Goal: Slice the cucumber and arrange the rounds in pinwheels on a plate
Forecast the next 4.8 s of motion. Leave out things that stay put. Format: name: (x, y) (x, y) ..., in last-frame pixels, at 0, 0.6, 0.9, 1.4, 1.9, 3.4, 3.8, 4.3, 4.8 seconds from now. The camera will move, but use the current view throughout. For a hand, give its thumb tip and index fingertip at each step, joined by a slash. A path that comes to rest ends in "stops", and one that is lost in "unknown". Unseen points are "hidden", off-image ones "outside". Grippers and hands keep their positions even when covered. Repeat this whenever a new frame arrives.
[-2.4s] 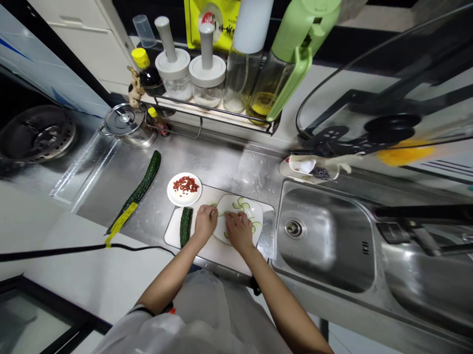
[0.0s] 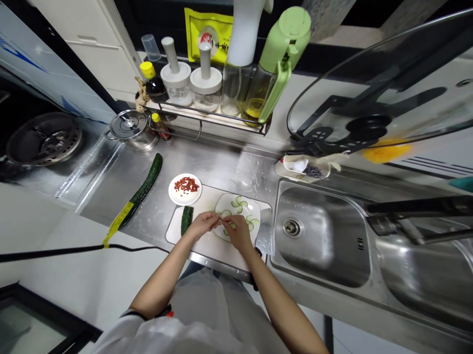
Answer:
thin cucumber slice: (221, 219) (224, 213) (226, 212) (224, 211) (225, 210) (223, 207) stops
small red goji berry: hidden hidden hidden hidden hidden hidden (181, 191) (215, 209) (226, 214)
left hand: (220, 215)/(221, 220) (221, 215)/(221, 211) (221, 210)/(223, 209) (221, 207)/(225, 208) (222, 207)/(225, 203) (182, 193)/(183, 192) (183, 191)/(184, 192) (213, 209)/(215, 209) (222, 215)/(223, 215)

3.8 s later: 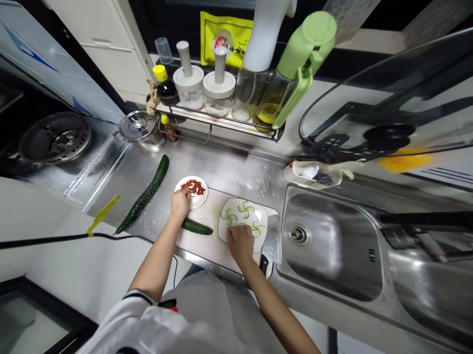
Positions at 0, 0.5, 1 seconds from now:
small red goji berry: (187, 194) (221, 214) (231, 219)
left hand: (189, 194)/(190, 195) (219, 214)/(221, 214) (228, 220)/(229, 220)
right hand: (230, 231)/(228, 230) (239, 229)/(236, 228) (235, 224)/(233, 220)

